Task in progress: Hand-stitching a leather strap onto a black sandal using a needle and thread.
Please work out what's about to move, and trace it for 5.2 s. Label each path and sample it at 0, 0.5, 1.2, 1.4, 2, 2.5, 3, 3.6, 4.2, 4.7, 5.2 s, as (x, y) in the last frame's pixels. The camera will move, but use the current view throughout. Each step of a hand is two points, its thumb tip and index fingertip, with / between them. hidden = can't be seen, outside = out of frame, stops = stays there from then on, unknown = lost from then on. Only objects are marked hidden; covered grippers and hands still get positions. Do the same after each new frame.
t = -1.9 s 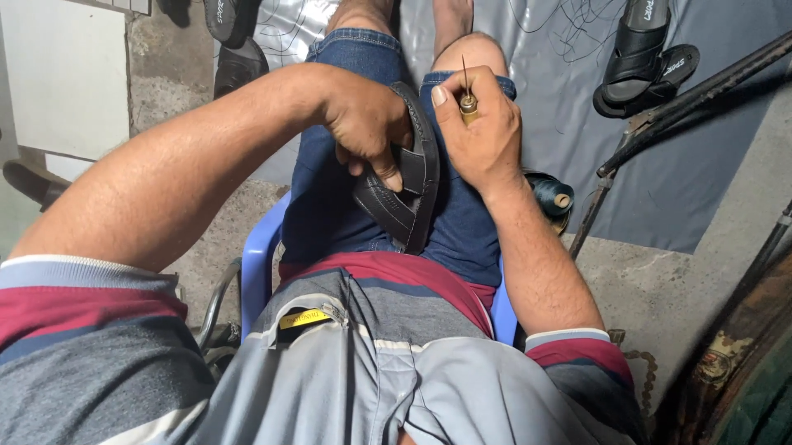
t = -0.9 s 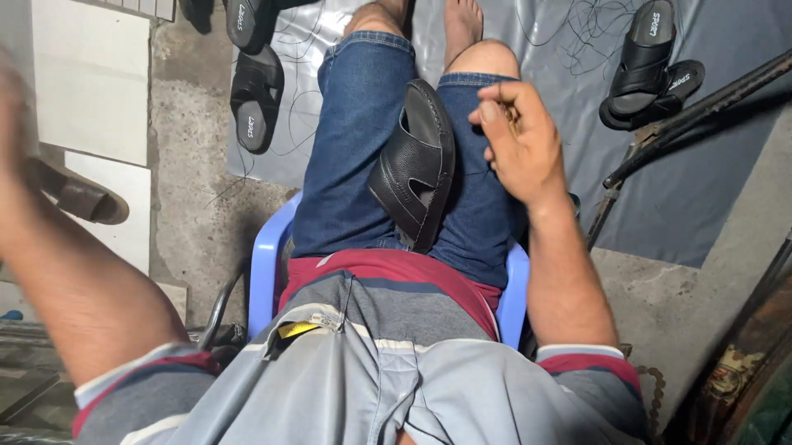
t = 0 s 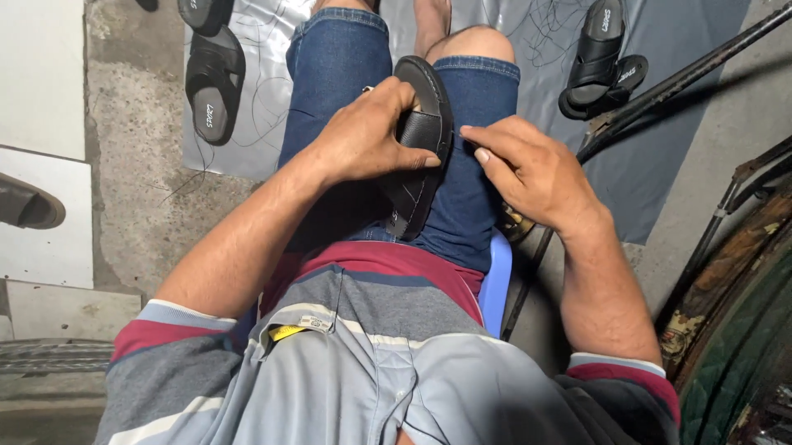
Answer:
brass-handled stitching awl: (474, 143) (461, 140) (461, 138) (462, 138) (451, 136) (450, 136) (450, 129) (459, 153) (460, 150) (464, 151) (457, 148)
black stitching thread: hidden hidden hidden hidden hidden hidden hidden hidden hidden (426, 113) (457, 122)
left hand: (436, 162)/(414, 121) (439, 154)/(411, 118) (437, 156)/(413, 115) (438, 155)/(413, 116) (445, 157)/(410, 111) (446, 156)/(408, 113) (439, 137)/(406, 114) (367, 126)/(373, 114) (423, 114)/(428, 104) (420, 112)/(403, 98) (414, 142)/(442, 109)
right hand: (486, 154)/(466, 131) (479, 144)/(454, 130) (481, 139)/(450, 128) (481, 141)/(451, 128) (458, 147)/(446, 128) (458, 136)/(447, 126) (443, 126)/(447, 118) (447, 147)/(453, 126) (452, 146)/(456, 119) (450, 137)/(460, 115) (451, 153)/(455, 119)

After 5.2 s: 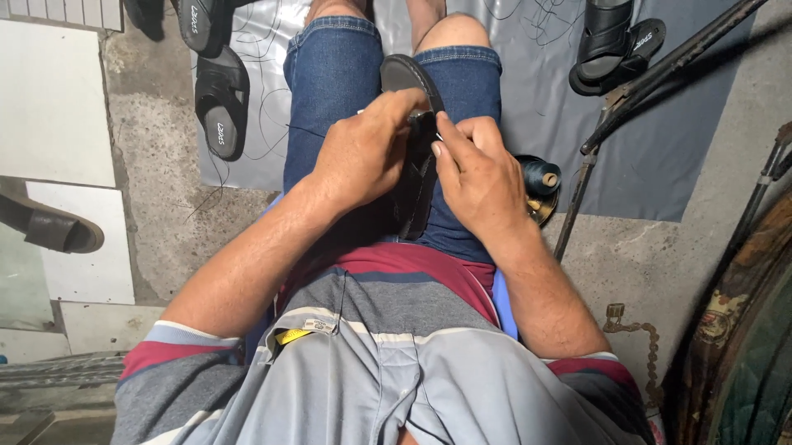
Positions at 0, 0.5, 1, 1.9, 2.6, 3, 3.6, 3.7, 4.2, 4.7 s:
black leather sandal: (415, 148) (412, 144) (421, 121) (414, 138) (403, 133) (403, 133) (399, 134) (398, 134) (398, 139) (402, 143)
brass-handled stitching awl: (444, 143) (512, 135) (483, 153) (465, 159) (487, 150) (475, 136) (476, 146) (473, 142) (566, 132) (458, 142)
black stitching thread: (439, 118) (474, 125) (443, 136) (436, 161) (446, 134) (435, 111) (430, 131) (429, 127) (470, 110) hidden
left hand: (399, 142)/(423, 106) (378, 126)/(405, 91) (437, 143)/(442, 135) (426, 171)/(425, 166) (364, 133)/(356, 125) outside (382, 93)/(402, 83) (381, 87)/(402, 82) (106, 14)/(75, 36) (421, 164)/(386, 119)
right hand: (439, 149)/(439, 114) (524, 143)/(500, 98) (448, 148)/(438, 121) (448, 157)/(444, 145) (459, 137)/(460, 128) (446, 127)/(446, 123) (442, 136)/(442, 135) (442, 133)/(442, 132) (546, 127)/(544, 96) (469, 147)/(441, 131)

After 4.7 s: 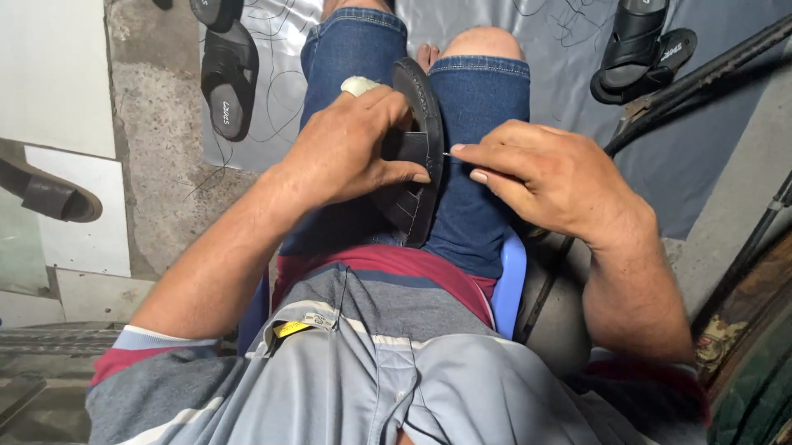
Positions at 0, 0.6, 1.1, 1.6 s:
brass-handled stitching awl: (470, 163) (456, 147) stops
left hand: (430, 180)/(397, 130) (428, 168)/(396, 127) (430, 167)/(401, 122) (440, 161)/(404, 120)
right hand: (482, 169)/(454, 149) (473, 150)/(441, 136) (481, 148)/(444, 135) (458, 156)/(447, 131)

